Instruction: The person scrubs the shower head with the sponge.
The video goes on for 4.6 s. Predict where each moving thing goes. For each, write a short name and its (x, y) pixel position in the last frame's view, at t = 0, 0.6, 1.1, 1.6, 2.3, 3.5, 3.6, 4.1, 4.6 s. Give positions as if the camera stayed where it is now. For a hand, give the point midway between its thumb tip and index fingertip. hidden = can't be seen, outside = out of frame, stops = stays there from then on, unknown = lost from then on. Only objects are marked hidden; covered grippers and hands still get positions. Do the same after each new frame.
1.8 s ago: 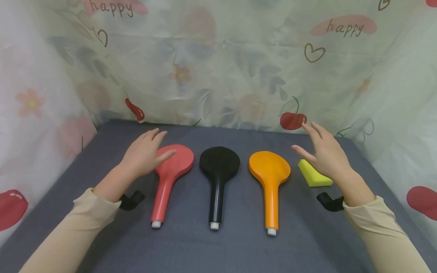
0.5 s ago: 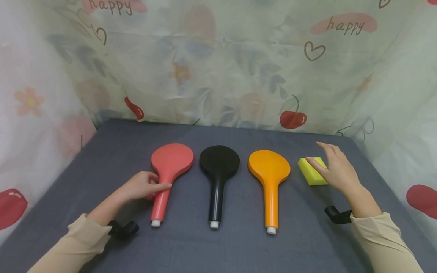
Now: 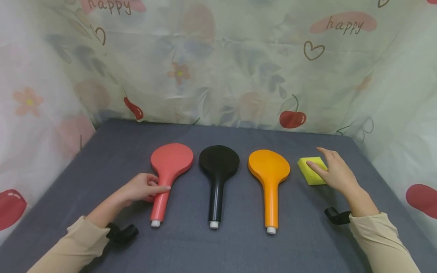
red shower head: (168, 172) (170, 163) (184, 155) (198, 149) (214, 146) (225, 148) stops
yellow sponge: (313, 171) (313, 171) (313, 171) (311, 170) (310, 161) (255, 141) (248, 145) (253, 139) (245, 145)
left hand: (167, 187) (170, 176) (182, 169) (196, 169) (211, 170) (222, 172) stops
right hand: (309, 155) (309, 157) (307, 160) (304, 164) (305, 155) (252, 147) (246, 152) (249, 145) (243, 151)

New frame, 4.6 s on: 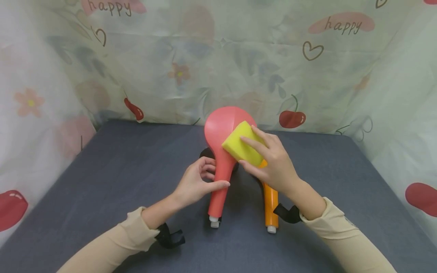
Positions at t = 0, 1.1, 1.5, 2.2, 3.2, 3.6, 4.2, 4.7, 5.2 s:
red shower head: (223, 150) (225, 150) (229, 150) (230, 150) (231, 151) (233, 152) (235, 154) (233, 158) (234, 154)
yellow sponge: (244, 144) (243, 140) (261, 120) (253, 122) (255, 117) (245, 116) (251, 111) (222, 130) (246, 114)
right hand: (242, 150) (241, 144) (258, 122) (250, 124) (252, 117) (243, 120) (248, 112) (221, 135) (242, 119)

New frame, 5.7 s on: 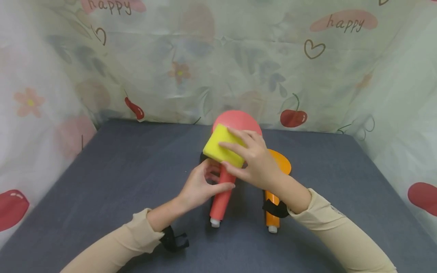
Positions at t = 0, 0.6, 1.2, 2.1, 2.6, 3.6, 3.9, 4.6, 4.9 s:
red shower head: (232, 154) (232, 153) (229, 155) (227, 153) (228, 152) (229, 148) (230, 147) (228, 143) (229, 142)
yellow sponge: (225, 147) (255, 128) (239, 148) (255, 140) (258, 135) (263, 129) (270, 120) (266, 125) (269, 116)
left hand: (229, 173) (227, 175) (226, 174) (225, 171) (225, 168) stops
right hand: (223, 152) (252, 133) (239, 154) (254, 147) (259, 143) (265, 134) (272, 122) (269, 135) (273, 121)

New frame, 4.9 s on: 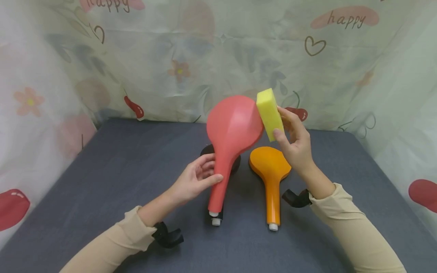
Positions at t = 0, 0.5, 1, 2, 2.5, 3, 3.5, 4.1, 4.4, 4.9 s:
red shower head: (229, 141) (232, 142) (237, 146) (240, 146) (242, 147) (240, 148) (239, 149) (237, 150) (230, 156) (241, 145)
yellow sponge: (270, 114) (275, 114) (276, 105) (272, 102) (260, 103) (256, 104) (252, 106) (244, 109) (232, 122) (220, 142)
right hand: (273, 120) (279, 117) (281, 108) (278, 102) (266, 103) (258, 105) (252, 107) (239, 118) (230, 132) (219, 152)

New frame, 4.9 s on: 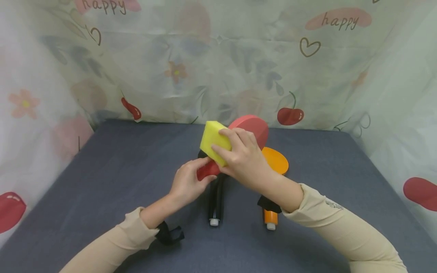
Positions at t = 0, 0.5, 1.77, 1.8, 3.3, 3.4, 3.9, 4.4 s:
red shower head: (238, 146) (235, 153) (222, 140) (222, 140) (228, 157) (228, 157) (228, 152) (228, 153)
yellow sponge: (216, 143) (241, 115) (259, 124) (260, 124) (230, 130) (228, 131) (240, 127) (233, 131)
left hand: (216, 168) (218, 167) (212, 155) (212, 155) (225, 172) stops
right hand: (216, 152) (239, 125) (259, 133) (259, 133) (236, 140) (233, 142) (243, 135) (236, 139)

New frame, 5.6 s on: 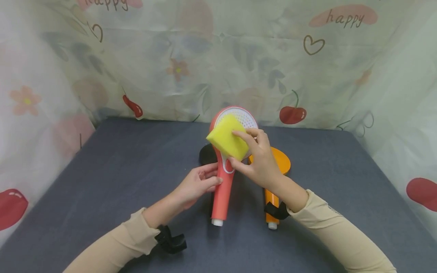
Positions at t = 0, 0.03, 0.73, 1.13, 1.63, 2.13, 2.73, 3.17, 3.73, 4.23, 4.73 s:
red shower head: (228, 152) (228, 152) (231, 151) (230, 151) (229, 149) (226, 145) (225, 143) (223, 142) (222, 144) (222, 148) (225, 147)
yellow sponge: (229, 138) (229, 138) (253, 122) (235, 141) (259, 123) (240, 141) (259, 127) (249, 137) (242, 147) (240, 149) (239, 154)
left hand: (224, 170) (224, 170) (223, 171) (223, 170) (221, 169) (220, 165) (220, 164) (219, 164) (220, 160) (222, 155) (218, 153)
right hand: (233, 145) (232, 146) (253, 129) (239, 148) (258, 131) (243, 148) (259, 134) (251, 145) (244, 156) (243, 158) (241, 161)

